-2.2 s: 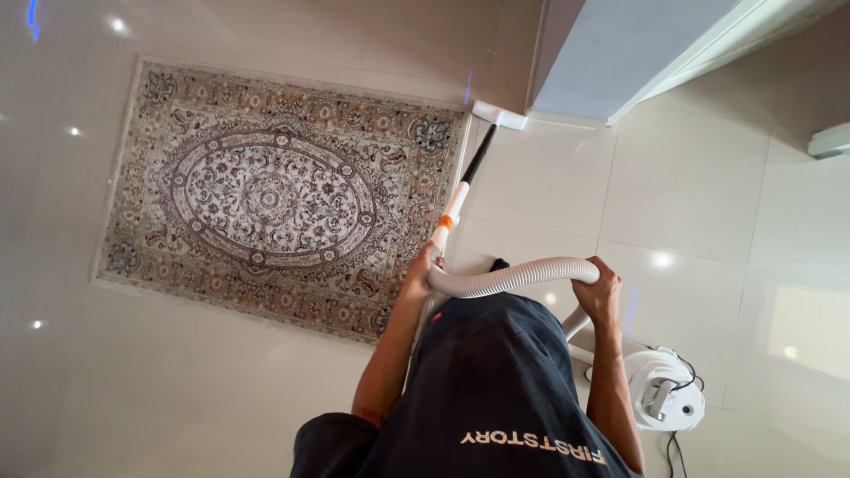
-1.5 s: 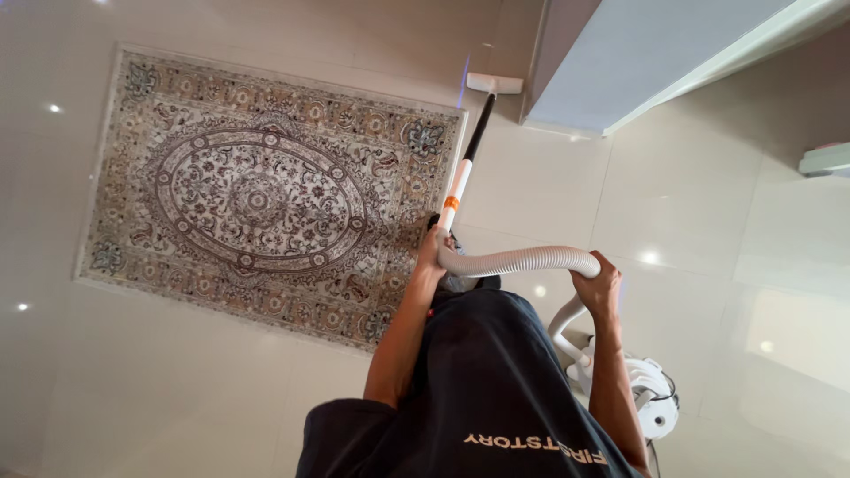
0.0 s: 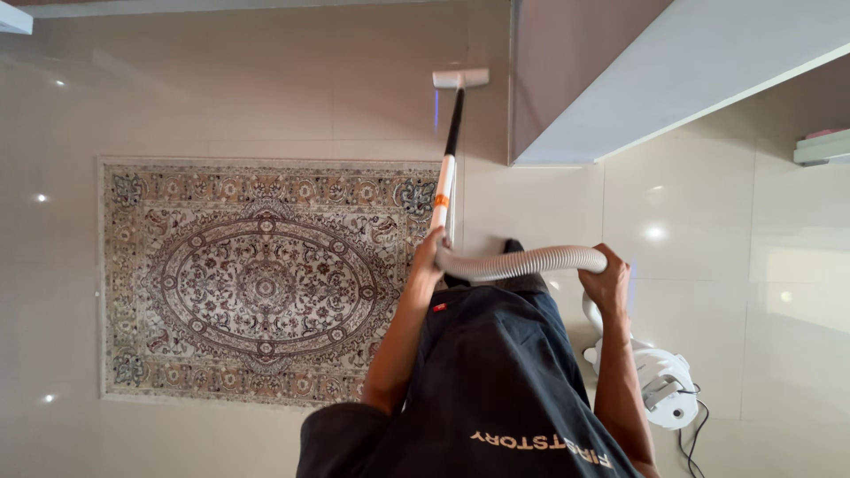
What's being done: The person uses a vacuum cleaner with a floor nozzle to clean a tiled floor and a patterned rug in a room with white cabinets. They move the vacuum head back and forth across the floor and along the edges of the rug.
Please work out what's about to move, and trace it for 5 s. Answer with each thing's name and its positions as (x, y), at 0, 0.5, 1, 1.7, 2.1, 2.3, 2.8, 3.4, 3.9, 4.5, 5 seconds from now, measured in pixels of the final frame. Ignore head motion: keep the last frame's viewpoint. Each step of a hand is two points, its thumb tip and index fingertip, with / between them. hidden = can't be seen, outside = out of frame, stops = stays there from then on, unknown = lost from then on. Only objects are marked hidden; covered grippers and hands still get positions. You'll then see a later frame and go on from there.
vacuum wand with floor nozzle and ribbed hose: (441, 200) (459, 171) (479, 104) (468, 137) (472, 170) (456, 173) (422, 235) (408, 269) (442, 272) (470, 391) (447, 446)
white vacuum canister: (656, 385) (673, 368) hidden hidden hidden hidden (647, 362) stops
left hand: (442, 227)/(444, 229) (455, 199)/(459, 206) (484, 125)/(486, 132) (465, 161)/(469, 163) (470, 200)/(478, 207) (449, 195)/(458, 204) (416, 262)/(425, 266) (413, 294)/(419, 295) (460, 290)/(462, 296) (474, 416)/(473, 414) (439, 460)/(443, 453)
right hand: (585, 262)/(587, 254) (611, 209)/(610, 200) (627, 188)/(635, 184) (613, 189)/(619, 183) (624, 202)/(622, 193) (600, 205)/(602, 194) (554, 257)/(556, 247) (535, 312)/(543, 307) (580, 358)/(585, 346) (603, 410)/(604, 400) (587, 458)/(585, 450)

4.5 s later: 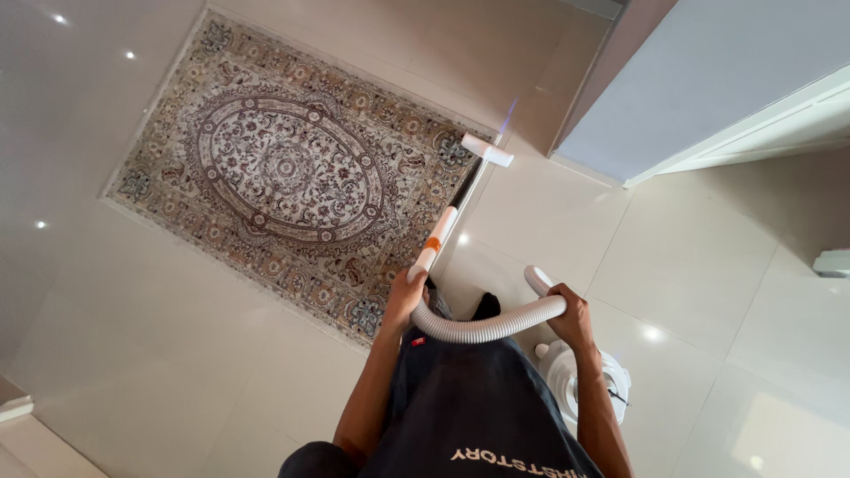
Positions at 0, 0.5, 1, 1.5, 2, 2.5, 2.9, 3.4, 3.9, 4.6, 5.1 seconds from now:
vacuum wand with floor nozzle and ribbed hose: (433, 244) (389, 287) (357, 370) (346, 417) (355, 446) outside outside outside outside outside outside
left hand: (425, 274)/(424, 275) (375, 304)/(380, 305) (351, 389)/(360, 393) (343, 438)/(351, 445) (357, 450)/(364, 456) outside outside outside outside outside outside
right hand: (543, 305)/(548, 295) (509, 346)/(510, 335) (473, 446)/(475, 432) outside/(473, 477) outside outside outside outside outside outside outside

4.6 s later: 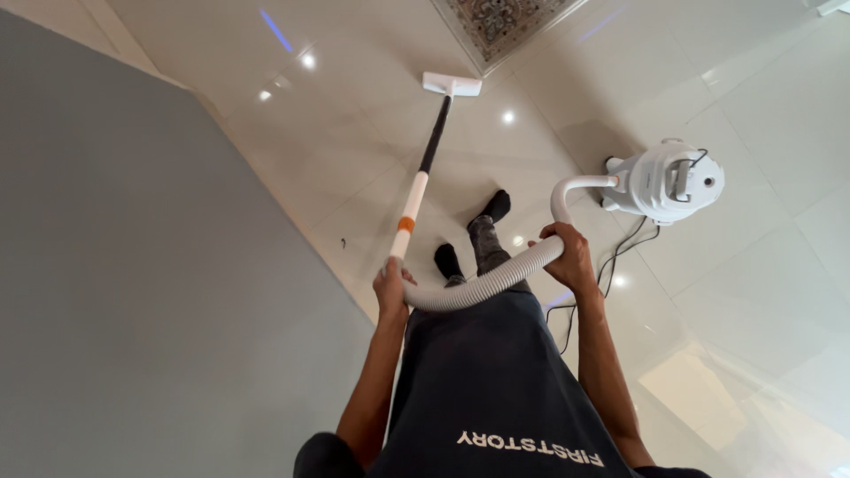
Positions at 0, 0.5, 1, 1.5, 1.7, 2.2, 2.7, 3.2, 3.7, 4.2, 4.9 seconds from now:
vacuum wand with floor nozzle and ribbed hose: (406, 224) (436, 173) (457, 141) (479, 86) (486, 67) (474, 27) outside outside outside outside outside
white vacuum canister: (672, 181) (672, 181) (672, 181) (726, 107) (727, 99) (711, 70) (697, 17) outside hidden hidden outside
left hand: (393, 258)/(401, 260) (443, 199)/(451, 209) (470, 171)/(476, 182) (489, 121)/(497, 132) (500, 102)/(508, 115) (491, 64)/(500, 78) outside outside outside outside outside
right hand: (530, 247)/(545, 236) (575, 222)/(582, 215) (586, 153)/(600, 149) (632, 82)/(644, 72) (648, 62)/(654, 51) (650, 20)/(650, 9) outside outside outside outside outside

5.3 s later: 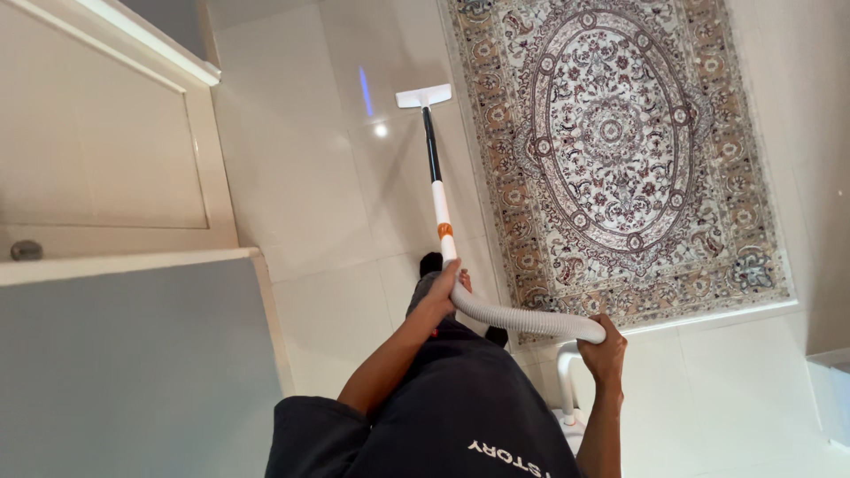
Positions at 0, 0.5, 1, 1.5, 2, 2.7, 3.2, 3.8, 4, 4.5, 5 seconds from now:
vacuum wand with floor nozzle and ribbed hose: (445, 231) (464, 286) (449, 322) (402, 430) (395, 475) outside outside outside outside outside outside
white vacuum canister: (572, 432) outside outside (582, 471) stops
left hand: (462, 254)/(466, 267) (473, 300)/(482, 313) (454, 324)/(460, 335) (409, 443)/(415, 453) (404, 477)/outside outside outside outside outside outside outside
right hand: (582, 330)/(588, 321) (605, 396)/(611, 387) (591, 422)/(602, 412) outside outside outside outside outside outside outside outside

